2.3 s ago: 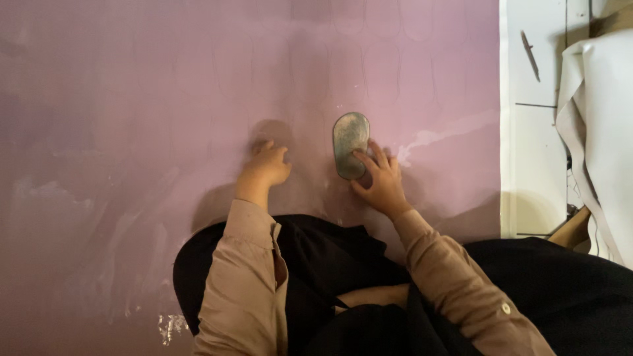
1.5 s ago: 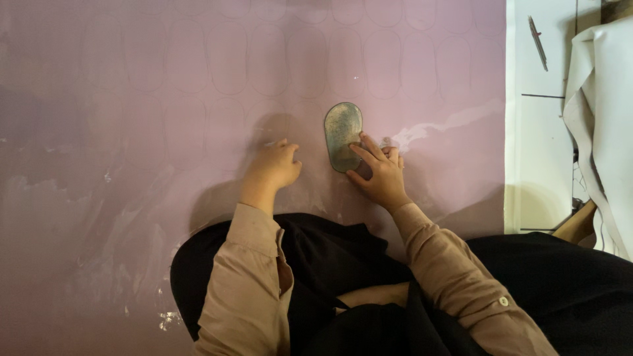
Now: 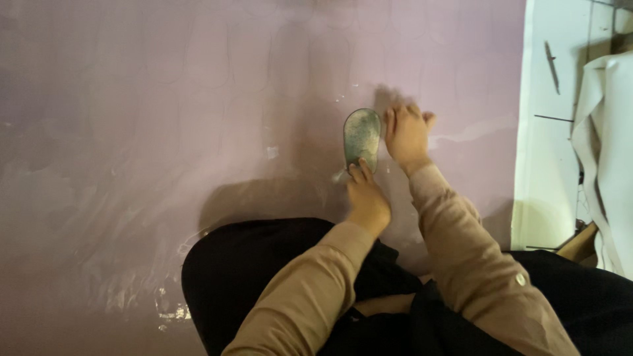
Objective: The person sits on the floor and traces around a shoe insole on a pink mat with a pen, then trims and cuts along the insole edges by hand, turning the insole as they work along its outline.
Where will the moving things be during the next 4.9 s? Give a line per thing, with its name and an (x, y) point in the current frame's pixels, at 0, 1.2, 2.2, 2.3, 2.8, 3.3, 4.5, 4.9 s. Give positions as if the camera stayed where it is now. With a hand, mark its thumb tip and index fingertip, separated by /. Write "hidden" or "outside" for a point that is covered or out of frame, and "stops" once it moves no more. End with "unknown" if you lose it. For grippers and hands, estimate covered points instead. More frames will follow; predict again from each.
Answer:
greenish oval insole template: (362, 140) (400, 173) (396, 150) stops
thin pen: hidden (420, 160) (422, 165) (422, 164) (421, 165) (431, 161) (425, 155) (434, 136)
left hand: (380, 198)/(369, 181) (393, 235)/(389, 204) (395, 225)/(392, 222) (394, 228)/(391, 223) (386, 208)/(385, 202) (389, 205)/(394, 170) (399, 193)/(395, 180) (377, 171)/(391, 156)
right hand: (385, 102)/(380, 112) (404, 178)/(415, 144) (394, 183)/(401, 155) (393, 183)/(400, 155) (392, 184)/(400, 157) (416, 164)/(417, 153) (426, 149)/(422, 151) (399, 144)/(404, 145)

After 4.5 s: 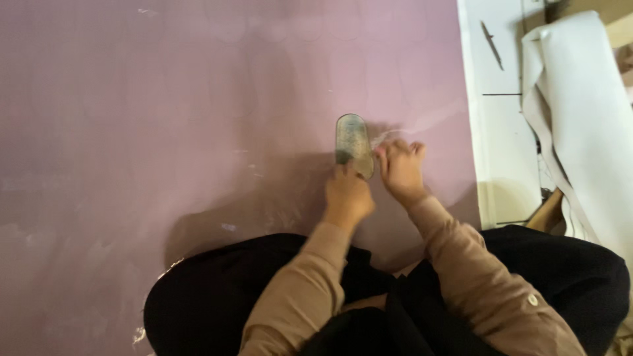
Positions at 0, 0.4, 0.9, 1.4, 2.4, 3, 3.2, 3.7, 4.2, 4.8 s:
greenish oval insole template: (353, 146) (352, 146) (354, 147) (413, 165) (385, 146) (380, 144) (380, 145) (378, 147) (382, 146) (385, 145)
thin pen: (377, 150) (381, 131) (387, 105) (440, 147) (413, 158) hidden hidden hidden (415, 166) (435, 142)
left hand: (363, 192)/(359, 178) (338, 172)/(350, 156) (358, 193)/(357, 169) (383, 217)/(394, 203) (347, 187)/(350, 168) (388, 196)/(388, 170) (393, 194)/(389, 170) (398, 198)/(392, 178) (373, 183)/(389, 153) (378, 174)/(383, 155)
right hand: (376, 145)/(374, 147) (351, 144)/(357, 143) (371, 96)/(370, 102) (421, 162)/(430, 152) (388, 179)/(389, 154) (406, 164)/(402, 147) (408, 154)/(403, 155) (385, 99)/(379, 105) (396, 171)/(391, 170) (429, 139)/(425, 138)

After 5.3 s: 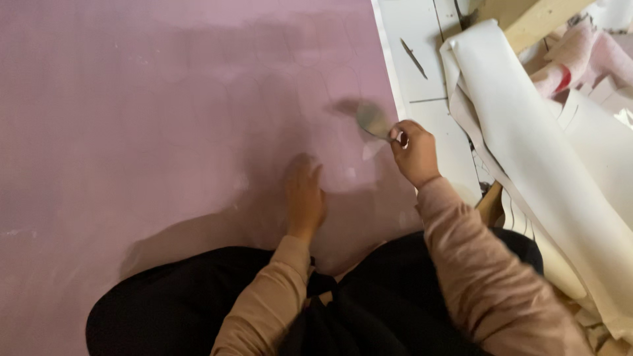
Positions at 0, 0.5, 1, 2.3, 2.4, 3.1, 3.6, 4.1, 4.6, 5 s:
greenish oval insole template: (374, 122) (360, 157) (358, 156) (354, 156) (354, 155) (357, 160) (355, 157) (354, 157) (362, 171) (388, 143)
thin pen: (400, 136) (384, 157) (381, 156) hidden hidden hidden (379, 171) (373, 128) (374, 146) (415, 129)
left hand: (319, 188)/(319, 165) (319, 189)/(319, 168) (319, 190)/(318, 169) (382, 192)/(371, 178) (382, 190)/(365, 173) (373, 201)/(362, 184) (349, 193)/(362, 171) (357, 205)/(361, 183) (376, 242)/(372, 200) (375, 229)/(377, 199)
right hand: (393, 140)/(388, 137) (370, 188)/(362, 156) (372, 188)/(361, 158) (353, 176)/(350, 177) (356, 174)/(351, 168) (365, 118)/(361, 124) (364, 182)/(364, 181) (362, 124)/(358, 126) (364, 164)/(365, 136) (399, 133)/(401, 125)

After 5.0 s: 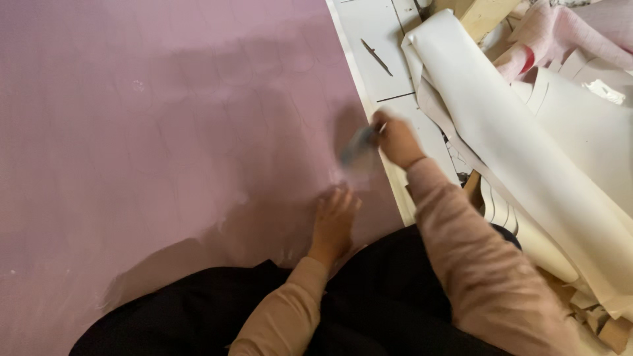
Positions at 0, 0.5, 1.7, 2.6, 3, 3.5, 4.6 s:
greenish oval insole template: (358, 145) (364, 153) (361, 152) (356, 154) (352, 160) (358, 153) (339, 145)
thin pen: (382, 128) (383, 149) (381, 150) hidden hidden hidden hidden
left hand: (358, 233)/(357, 202) (350, 195)/(350, 171) (348, 197)/(347, 172) (378, 200)/(370, 183) (382, 204)/(374, 188) (374, 208)/(372, 181) (259, 203)/(261, 184)
right hand: (366, 134)/(369, 126) (378, 188)/(362, 151) (373, 184)/(361, 151) (369, 153)/(362, 154) (335, 136)/(336, 139) (376, 153)/(376, 155) (319, 161)/(333, 143)

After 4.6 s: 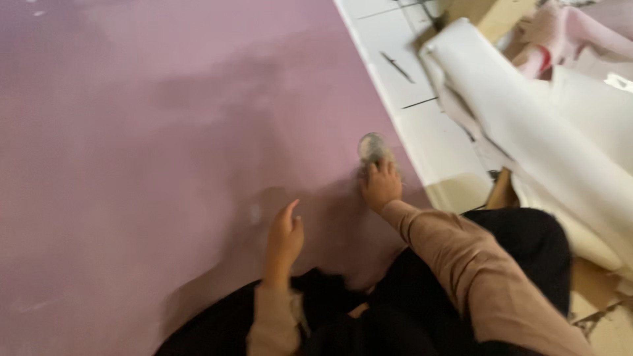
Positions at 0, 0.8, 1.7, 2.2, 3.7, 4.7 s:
greenish oval insole template: (374, 153) (305, 188) (318, 211) (318, 211) (297, 254) (302, 241)
thin pen: hidden hidden hidden (377, 241) hidden (325, 265)
left hand: (298, 215)/(297, 196) (323, 209)/(319, 191) (276, 347)/(248, 329) (286, 307)/(275, 280) (283, 286)/(266, 261) (332, 278)/(319, 255)
right hand: (353, 171)/(365, 152) (364, 223)/(358, 235) (391, 228)/(353, 232) (359, 233)/(350, 231) (312, 276)/(303, 252) (323, 266)/(310, 249)

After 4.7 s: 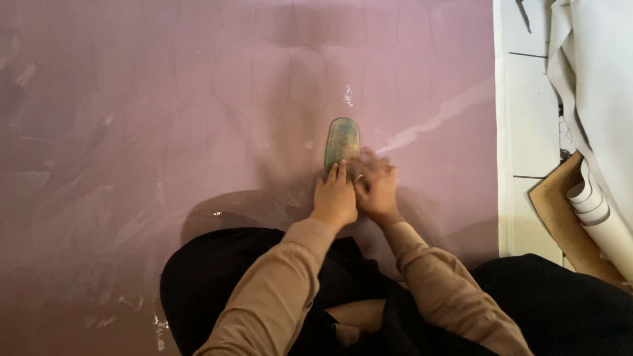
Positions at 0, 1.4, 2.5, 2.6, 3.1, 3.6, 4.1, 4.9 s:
greenish oval insole template: (343, 149) (345, 147) (409, 143) (395, 159) (379, 155) (378, 153) (375, 150) (380, 150)
left hand: (352, 199)/(347, 174) (339, 150)/(342, 161) (370, 196)/(370, 177) (358, 190)/(355, 164) (345, 198)/(353, 168) (365, 194)/(366, 169) (387, 201)/(379, 178) (382, 193)/(384, 185)
right hand: (356, 177)/(352, 156) (338, 157)/(333, 152) (410, 169)/(411, 154) (383, 187)/(384, 163) (374, 189)/(375, 155) (373, 187)/(377, 154) (383, 163)/(374, 166) (397, 158)/(397, 153)

